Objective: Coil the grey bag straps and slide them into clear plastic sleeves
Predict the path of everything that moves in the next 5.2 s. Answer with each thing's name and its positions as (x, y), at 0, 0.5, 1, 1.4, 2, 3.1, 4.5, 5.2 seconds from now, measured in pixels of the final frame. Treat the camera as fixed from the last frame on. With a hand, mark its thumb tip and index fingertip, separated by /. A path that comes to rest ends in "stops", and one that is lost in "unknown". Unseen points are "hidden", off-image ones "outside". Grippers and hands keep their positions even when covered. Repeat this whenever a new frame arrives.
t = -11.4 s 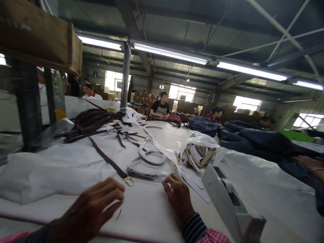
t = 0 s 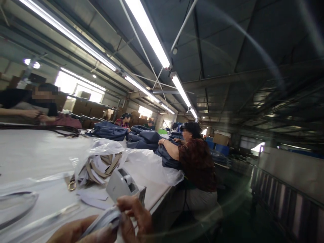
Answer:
grey strap in clear sleeve: (105, 221) (81, 199) (99, 230) outside outside outside outside (36, 226)
right hand: (122, 211)/(114, 208) outside outside outside outside/(82, 215) outside (66, 230)/(63, 235) (101, 214)/(98, 220)

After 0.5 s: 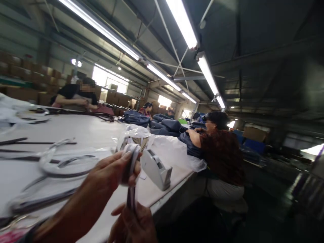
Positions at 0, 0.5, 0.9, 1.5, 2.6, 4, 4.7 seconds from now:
grey strap in clear sleeve: (132, 164) (144, 188) (141, 202) (117, 193) (92, 219) (90, 202) (107, 175)
left hand: (134, 154)/(140, 171) (155, 209)/(143, 201) (146, 212)/(128, 216) unknown
right hand: (127, 206)/(114, 212) (146, 223)/(143, 213) (148, 198)/(146, 201) (123, 196)/(130, 175) outside/(92, 219) (119, 183)/(117, 186) (138, 179)/(136, 183)

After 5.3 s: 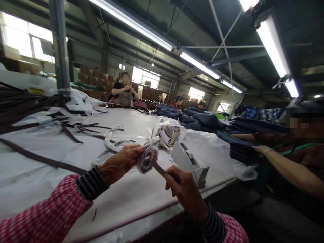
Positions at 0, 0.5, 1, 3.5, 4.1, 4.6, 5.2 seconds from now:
grey strap in clear sleeve: (147, 158) (149, 164) (156, 172) (147, 178) (148, 174) (153, 174) (152, 173)
white paper strip: (159, 169) (154, 166) (153, 185) (151, 174) (152, 170) (155, 178) (153, 176)
left hand: (150, 147)/(152, 152) (154, 155)/(151, 163) (157, 179)/(151, 181) (151, 182)/(148, 185) (153, 172)/(146, 178) (152, 183)/(152, 182) (150, 180)/(150, 178)
right hand: (166, 173)/(167, 181) (158, 162)/(156, 169) (162, 191)/(155, 193) (156, 184)/(157, 185) (159, 189)/(155, 166) (202, 165)/(198, 164) (207, 163)/(208, 166)

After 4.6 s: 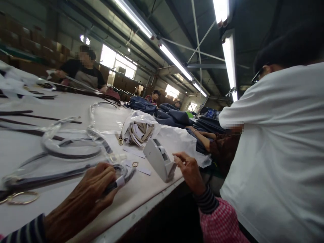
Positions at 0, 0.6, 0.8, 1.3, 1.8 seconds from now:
grey strap in clear sleeve: (117, 177) (116, 176) (113, 170) (114, 167) (110, 171)
white paper strip: (120, 181) (117, 179) (116, 172) (119, 167) (116, 170)
left hand: (115, 188)/(115, 186) (112, 185)/(113, 182) (114, 178)/(111, 178) (119, 172)/(111, 179) (114, 175)/(109, 181)
right hand: (172, 160)/(168, 159) (177, 157)/(177, 160) (181, 164)/(182, 168) (173, 175)/(177, 183) (118, 170)/(123, 183)

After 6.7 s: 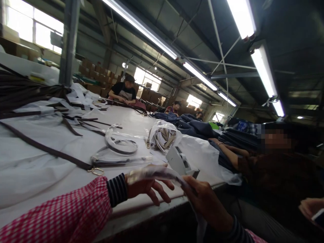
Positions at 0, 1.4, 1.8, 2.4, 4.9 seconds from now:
grey strap in clear sleeve: (167, 175) (189, 191) (184, 199) (168, 196) (164, 186)
right hand: (182, 185)/(177, 185) (201, 185)/(193, 182) (202, 183)/(191, 178) unknown

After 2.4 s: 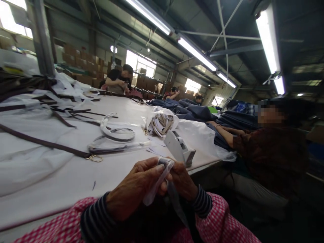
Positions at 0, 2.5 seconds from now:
grey strap in clear sleeve: (162, 173) (158, 165)

